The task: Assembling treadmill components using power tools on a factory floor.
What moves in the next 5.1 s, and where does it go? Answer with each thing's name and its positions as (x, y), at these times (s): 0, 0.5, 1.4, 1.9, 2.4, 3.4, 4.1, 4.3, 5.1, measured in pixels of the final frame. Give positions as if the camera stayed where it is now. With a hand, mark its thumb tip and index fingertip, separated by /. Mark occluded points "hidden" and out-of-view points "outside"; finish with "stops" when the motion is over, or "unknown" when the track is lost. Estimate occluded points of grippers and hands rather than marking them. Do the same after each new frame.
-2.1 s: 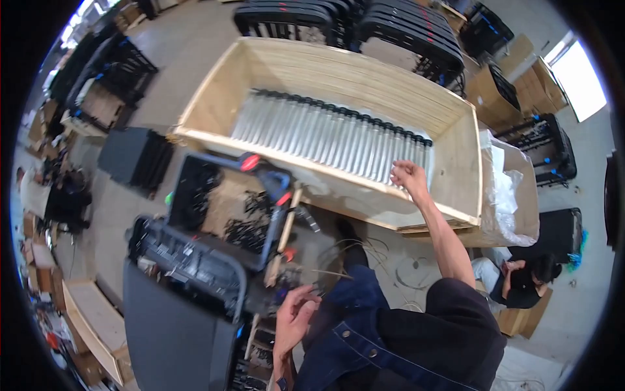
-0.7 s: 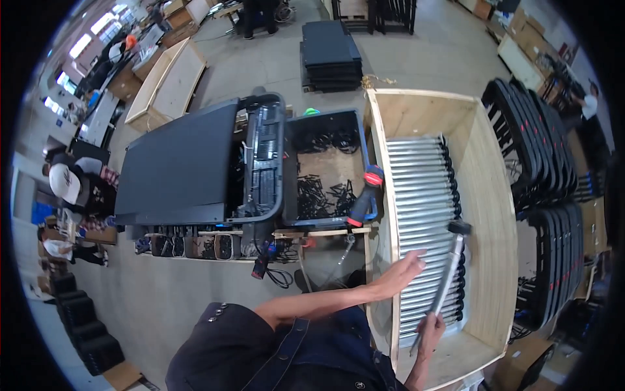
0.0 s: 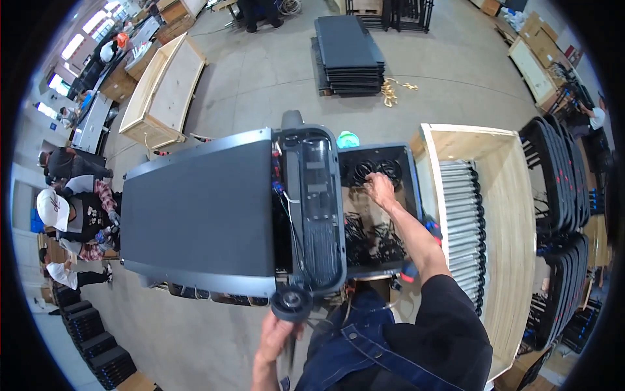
silver metal roller with black pulley: (288, 323) (321, 298) (307, 333) (239, 138) (243, 127) hidden hidden hidden hidden
black rubber drive belt loop: (365, 174) (370, 172) (311, 298) (310, 108) (265, 97) hidden hidden (285, 126) (290, 127)
left hand: (288, 319)/(299, 308) (324, 288)/(327, 279) (309, 305)/(302, 284) (266, 144)/(264, 141) (252, 146)/(242, 135) (285, 301)/(283, 302) (301, 285)/(296, 287) (300, 286)/(286, 286) (294, 285)/(285, 285)
right hand: (366, 186)/(368, 179) (377, 181)/(376, 181) (325, 306)/(339, 289) (298, 109)/(310, 117) (254, 101)/(268, 106) (252, 130)/(277, 134) (293, 113)/(306, 123) (291, 118)/(303, 126) (370, 241)/(365, 236)

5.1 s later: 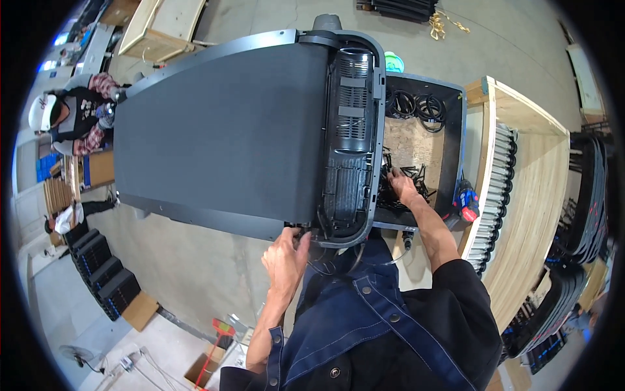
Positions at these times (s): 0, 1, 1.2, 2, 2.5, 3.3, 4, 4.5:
blue and red cordless drill with long bit: (466, 202) (466, 202) (466, 202) (459, 203) (409, 278) (411, 265) (413, 250) (416, 246)
left hand: (305, 237)/(295, 235) (297, 222)/(309, 220) (295, 223)/(307, 220) (305, 226)/(306, 219) (300, 229)/(303, 221) (297, 230)/(301, 222) (322, 188)/(322, 168) (216, 191)/(206, 176)
right hand: (393, 183)/(389, 177) (340, 239)/(340, 233) (331, 238)/(332, 232) (449, 206)/(460, 207) (392, 286)/(403, 266) (393, 281)/(397, 270) (397, 270)/(398, 257) (403, 262)/(410, 239)

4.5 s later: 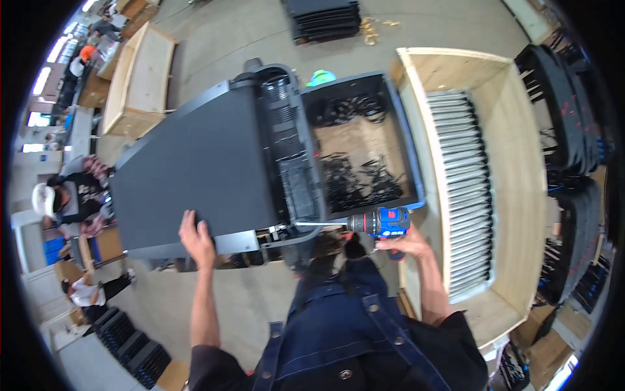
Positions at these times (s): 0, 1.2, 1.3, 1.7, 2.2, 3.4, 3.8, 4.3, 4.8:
blue and red cordless drill with long bit: (386, 225) (421, 179) stops
black treadmill deck: (213, 171) (213, 171) (213, 171) (213, 171) (191, 187) (252, 173) (249, 173) (228, 171) (221, 165)
left hand: (201, 223)/(192, 212) (185, 252)/(169, 232) (176, 257)/(158, 236) (164, 246)/(156, 235) (146, 270)/(137, 263) (145, 124)/(152, 131) (146, 201)/(143, 192) (153, 232)/(147, 225) (145, 234)/(141, 231)
right hand: (379, 244)/(382, 222) (223, 259)/(231, 248) (212, 244)/(214, 239) (209, 237)/(207, 235) (199, 267)/(200, 262) (262, 224)/(252, 213) (276, 246)/(268, 236) (283, 250)/(279, 241) (230, 267)/(236, 264)

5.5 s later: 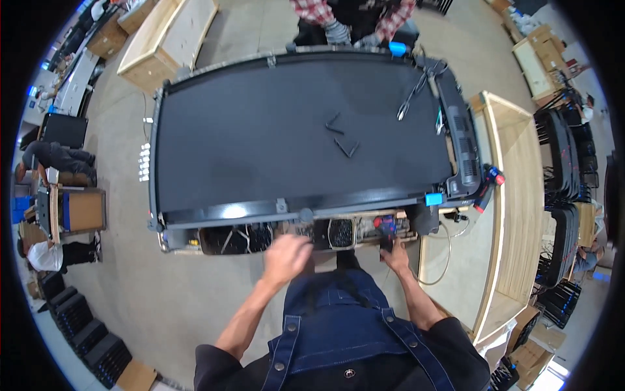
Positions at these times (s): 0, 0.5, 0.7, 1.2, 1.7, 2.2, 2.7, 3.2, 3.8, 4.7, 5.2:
blue and red cordless drill with short bit: (388, 231) (393, 245) (416, 260) (408, 241) (407, 234) (432, 215) (443, 218) (452, 221) (461, 218) (446, 193) (439, 192)
black L-shaped bracket: (347, 150) (347, 150) (347, 150) (347, 150) (347, 150) (347, 150) (365, 173) (381, 193) (403, 191) (404, 190) hidden
left hand: (305, 245)/(304, 238) (340, 239)/(339, 235) (339, 241)/(339, 239) (347, 232)/(352, 234) (350, 227)/(354, 227) (347, 153)/(342, 146) (355, 178)/(363, 172) (377, 187)/(369, 186) (400, 188)/(405, 182) (403, 182)/(402, 177) (407, 184)/(405, 182)
right hand: (381, 252)/(395, 235) (391, 259)/(400, 236) (421, 280)/(410, 264) (403, 260)/(402, 248) (404, 256)/(402, 242) (421, 235)/(418, 217) (434, 236)/(432, 218) (439, 237)/(439, 218) (450, 235)/(450, 216) (451, 213)/(450, 202) (450, 204)/(448, 196)

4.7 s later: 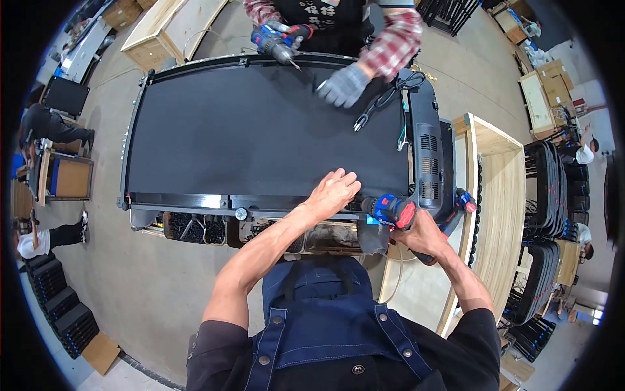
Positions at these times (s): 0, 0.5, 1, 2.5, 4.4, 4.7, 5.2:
blue and red cordless drill with short bit: (394, 213) (384, 211) (382, 207) (378, 253) (393, 215) (383, 252) (342, 246)
left hand: (351, 196)/(349, 191) (355, 198)/(353, 196) (342, 213)/(346, 203) (319, 238)/(327, 237) (393, 221)/(388, 196) (263, 220)/(248, 207) (254, 227)/(253, 208)
right hand: (397, 235)/(398, 223) (394, 226)/(395, 217) (396, 226)/(399, 216) (372, 274)/(369, 259) (401, 230)/(398, 218) (376, 274)/(377, 252) (333, 254)/(352, 246)

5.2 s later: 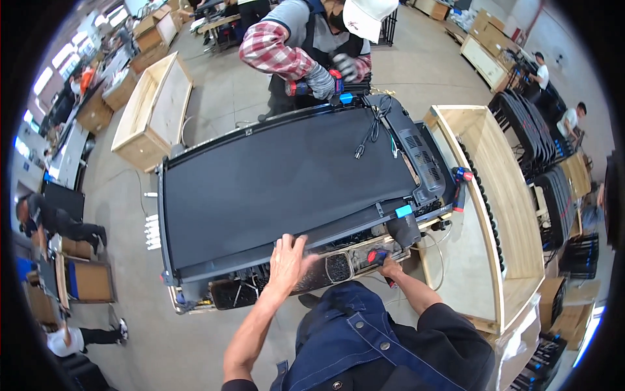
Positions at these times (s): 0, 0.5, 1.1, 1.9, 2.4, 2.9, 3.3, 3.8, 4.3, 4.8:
black treadmill deck: (303, 191) (303, 191) (284, 190) (160, 297) (156, 339) (81, 324) (107, 333) (102, 286) (95, 278) (81, 278)
left hand: (308, 258)/(302, 241) (304, 256)/(289, 246) (313, 239)/(297, 245) outside (105, 378)/(113, 380) (103, 388)/(109, 389) (114, 366)/(117, 365) (104, 316)/(105, 315) (89, 314)/(91, 311) (80, 312)/(83, 311)
right hand: (375, 269)/(387, 256) (360, 275)/(363, 263) (316, 228)/(311, 222) (192, 283)/(188, 282) (110, 324)/(110, 324) (77, 289)/(77, 293) (66, 281)/(72, 293) (68, 252)/(72, 257) (79, 248)/(80, 251) (122, 309)/(127, 309)

